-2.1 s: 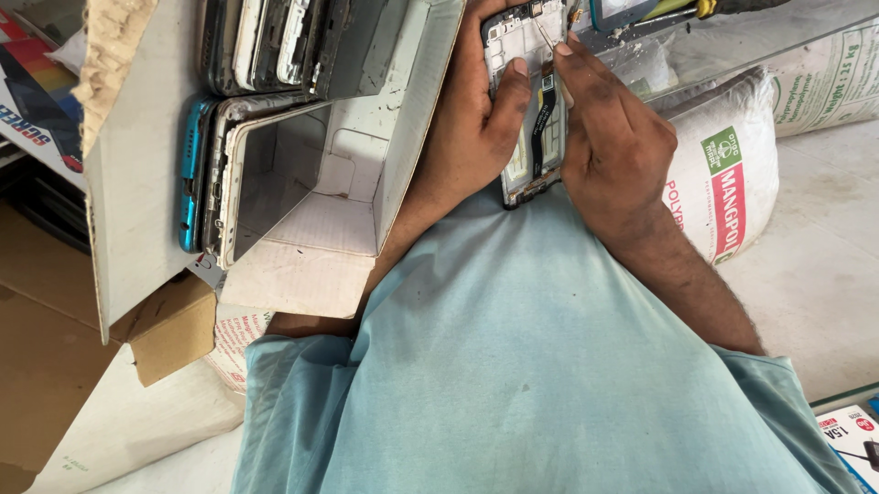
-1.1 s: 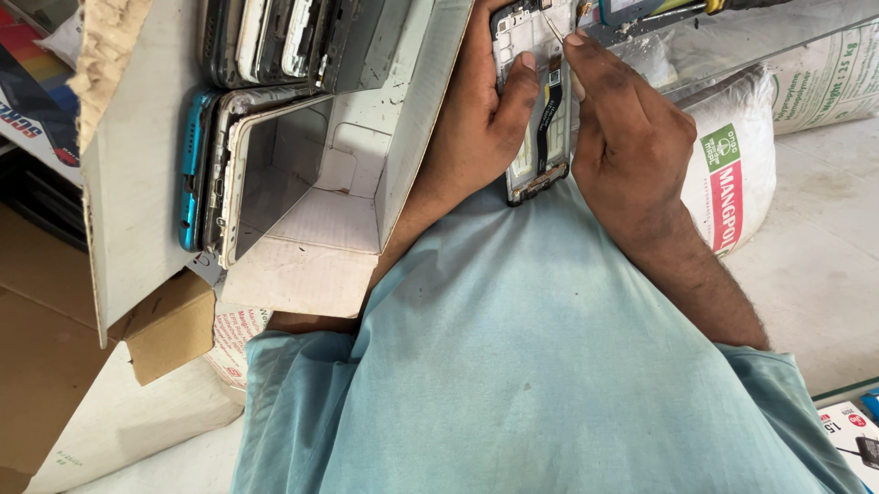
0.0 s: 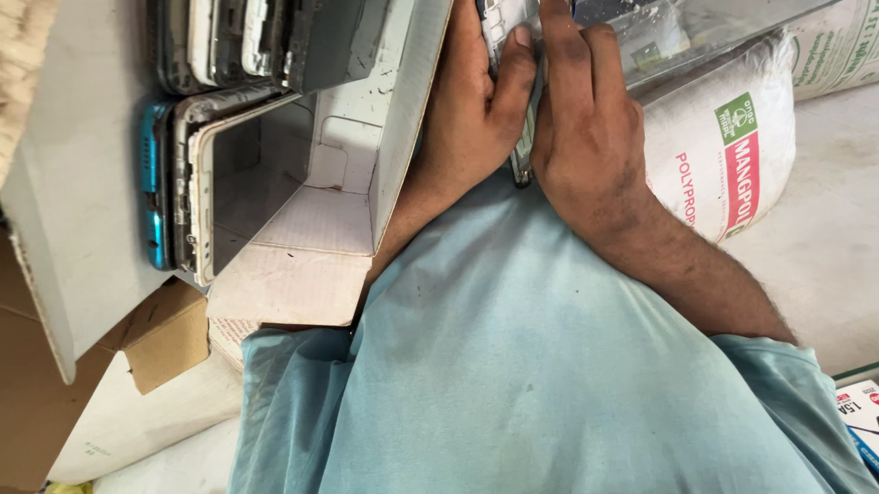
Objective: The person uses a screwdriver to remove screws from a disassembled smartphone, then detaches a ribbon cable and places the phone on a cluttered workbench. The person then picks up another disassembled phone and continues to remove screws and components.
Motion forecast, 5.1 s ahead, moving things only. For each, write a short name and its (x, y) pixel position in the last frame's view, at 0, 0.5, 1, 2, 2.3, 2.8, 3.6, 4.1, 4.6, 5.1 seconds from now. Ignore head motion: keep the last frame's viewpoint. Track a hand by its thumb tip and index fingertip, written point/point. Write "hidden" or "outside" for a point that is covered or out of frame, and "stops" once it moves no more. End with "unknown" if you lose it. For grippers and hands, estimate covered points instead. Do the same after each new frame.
black phone frame with ribbon cable: (523, 85) (526, 81) (534, 86) (527, 94) (522, 96) (516, 100) (523, 98) (526, 102) (526, 106) (520, 106)
red and black screwdriver: hidden hidden (567, 56) (568, 29) (576, 15) (561, 34) (643, 82) (577, 25) (574, 26) (568, 24)
left hand: (522, 44)/outside (525, 32)/outside (535, 39)/outside (523, 53)/outside (516, 54)/outside stops
right hand: (563, 71)/(562, 10) (563, 70)/(566, 10) (570, 70)/(583, 13) (546, 20)/outside outside (537, 17)/outside (610, 61)/(617, 14) (603, 67)/(601, 32) (607, 69)/(592, 25) (616, 62)/(591, 23)

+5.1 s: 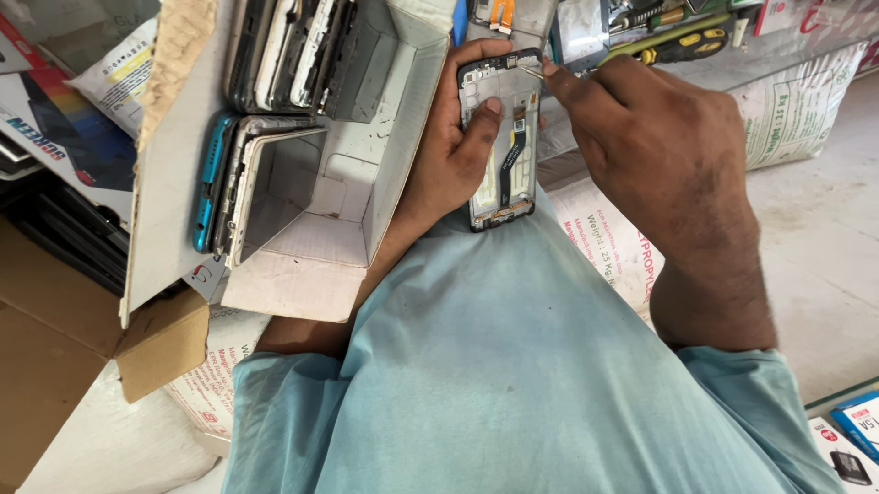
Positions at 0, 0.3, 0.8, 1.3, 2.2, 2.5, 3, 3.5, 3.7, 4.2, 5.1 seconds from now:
black phone frame with ribbon cable: (500, 140) (502, 141) (503, 141) (504, 140) (509, 144) (505, 146) (505, 147) (507, 145) (507, 145) (505, 144) (482, 152)
red and black screwdriver: (537, 75) (541, 75) (540, 80) (542, 76) (556, 79) (549, 86) (550, 79) (566, 63) (561, 69) (569, 53) (813, 16)
left hand: (496, 101)/(501, 55) (493, 103)/(502, 46) (496, 102)/(501, 55) (501, 100)/(503, 48) (506, 104)/(508, 59) (500, 104)/(504, 60) (504, 102)/(504, 58) (507, 103)/(513, 59) (505, 101)/(509, 59) (507, 101)/(512, 56) (478, 117)/(469, 60)
right hand: (573, 105)/(554, 75) (565, 95)/(556, 73) (564, 107)/(555, 76) (552, 96)/(555, 71) (541, 87)/(551, 52) (552, 82)/(541, 61) (527, 94)/(540, 67) (545, 61)/(547, 59) (524, 98)/(546, 61) (543, 58)/(548, 56) (752, 19)/(753, 30)

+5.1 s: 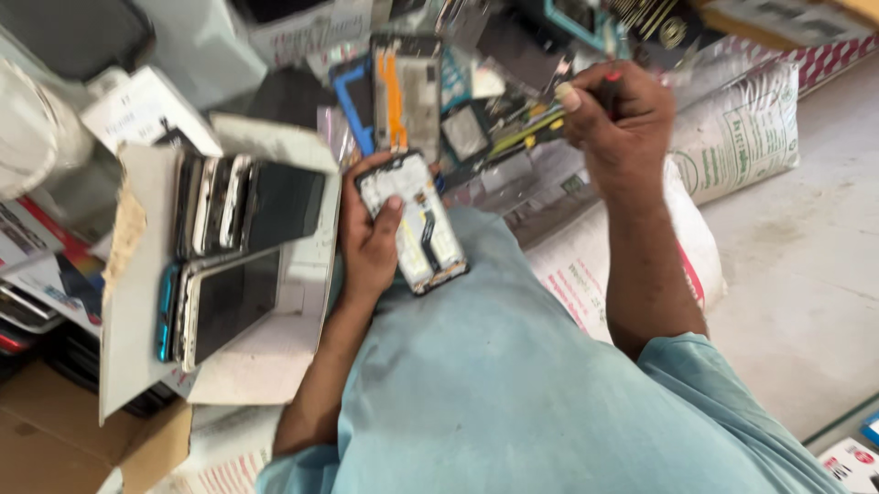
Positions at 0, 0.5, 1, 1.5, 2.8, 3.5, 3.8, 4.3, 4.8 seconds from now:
black phone frame with ribbon cable: (412, 222) (441, 217) (449, 206) (461, 140) (244, 247) (245, 229) (267, 232) (263, 274) (220, 249)
red and black screwdriver: (610, 82) outside (638, 99) (543, 166) (611, 73) (611, 73) (620, 77) (634, 85) (648, 93)
left hand: (401, 197)/(386, 158) (425, 195)/(409, 143) (426, 185)/(400, 153) (468, 149)/(414, 69) (227, 232)/(160, 261) (230, 225)/(144, 259) (249, 222)/(172, 244) (239, 282)/(193, 283) (123, 296)/(151, 266)
right hand: (568, 93)/(578, 98) outside (595, 103)/(594, 74) (514, 187)/(508, 171) (598, 81)/(607, 57) (595, 76)/(600, 61) (594, 77)/(593, 70) (617, 93)/(616, 96) (637, 99)/(656, 80)

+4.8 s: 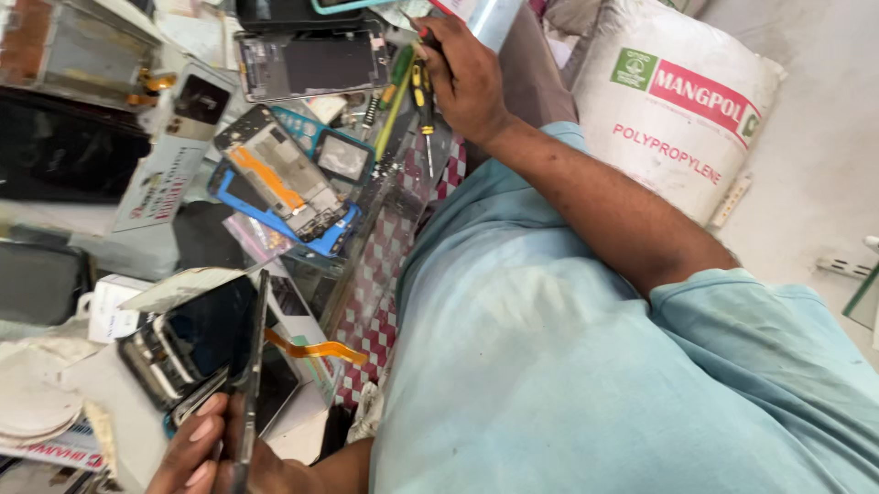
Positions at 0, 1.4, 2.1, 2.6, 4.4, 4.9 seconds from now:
black phone frame with ribbon cable: (251, 384) (453, 317) (430, 299) (404, 305) hidden hidden
red and black screwdriver: (424, 33) (413, 40) (409, 40) (412, 35) (403, 38) (396, 34)
left hand: (214, 454)/(217, 425) (431, 390)/(405, 402) (408, 383)/(386, 388) (390, 357)/(365, 365) unknown
right hand: (421, 46)/(419, 19) (409, 53)/(411, 33) (409, 56)/(408, 33) (411, 48)/(408, 27) (394, 44)/(392, 31) (384, 44)/(384, 31)

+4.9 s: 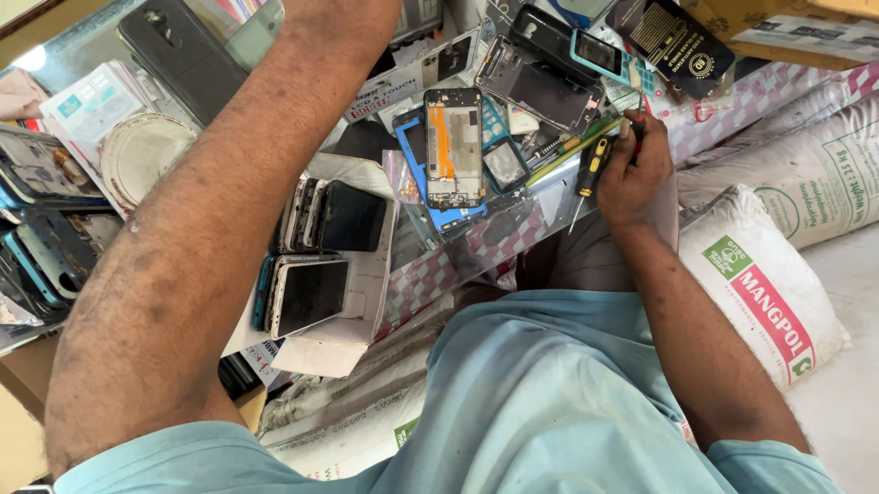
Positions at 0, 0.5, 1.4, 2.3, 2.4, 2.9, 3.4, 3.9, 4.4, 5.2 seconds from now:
red and black screwdriver: (640, 123) (640, 119) (658, 132) (563, 242) (570, 231) (555, 221) (529, 182) (565, 198) (544, 210) (548, 219)
cracked white phone with orange flex strip: (455, 147) (455, 147) (455, 147) (455, 147) (455, 147) (455, 147) (484, 150) (497, 181) (485, 193) (488, 196)
right hand: (628, 125)/(630, 116) (626, 125)/(629, 114) (659, 149)/(659, 133) (548, 249)/(547, 229) (554, 241)/(553, 219) (531, 218)/(540, 201) (501, 194)/(517, 200) (540, 213)/(543, 218) (528, 227)/(527, 231) (528, 236)/(533, 234)

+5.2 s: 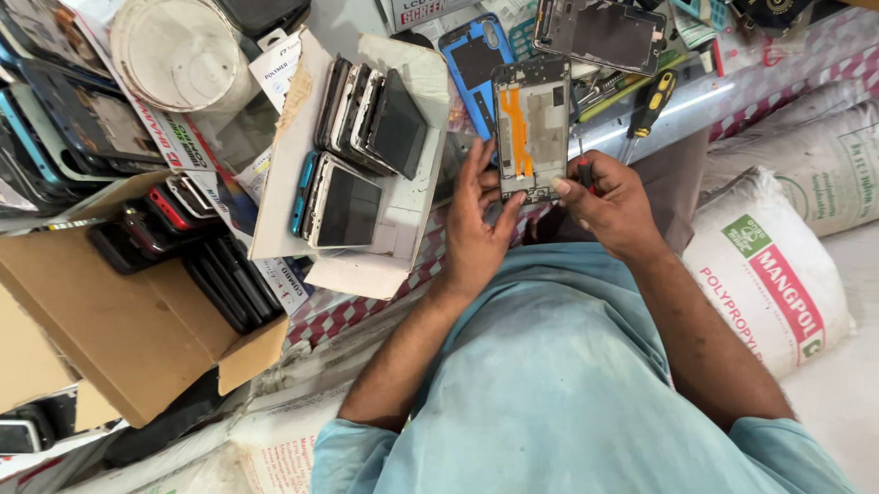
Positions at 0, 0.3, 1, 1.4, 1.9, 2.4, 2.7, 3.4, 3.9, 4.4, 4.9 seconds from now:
red and black screwdriver: (584, 170) (583, 170) (572, 165) (567, 168) (590, 179) (620, 194) (631, 176) (599, 198) (577, 213) (634, 143) (615, 135)
cracked white phone with orange flex strip: (533, 129) (527, 132) (510, 125) (515, 128) (545, 173) (524, 190) (520, 184) (492, 159) (502, 144) (507, 159) (511, 157)
left hand: (521, 198)/(474, 138) (521, 194)/(488, 135) (511, 187)/(481, 126) (508, 190)/(489, 149) (508, 201)/(502, 189) (502, 203)/(494, 212) (497, 197)/(491, 194) (535, 209)/(485, 129) (503, 160)/(498, 126) (495, 164)/(502, 127) (490, 158)/(502, 128)
right hand: (561, 184)/(565, 185) (561, 182)/(566, 183) (553, 175)/(553, 180) (545, 180)/(546, 181) (560, 172)/(543, 158) (643, 182)/(586, 155) (597, 194)/(592, 152) (526, 229)/(532, 213) (552, 202)/(559, 184) (615, 138)/(614, 126) (594, 138)/(595, 119)

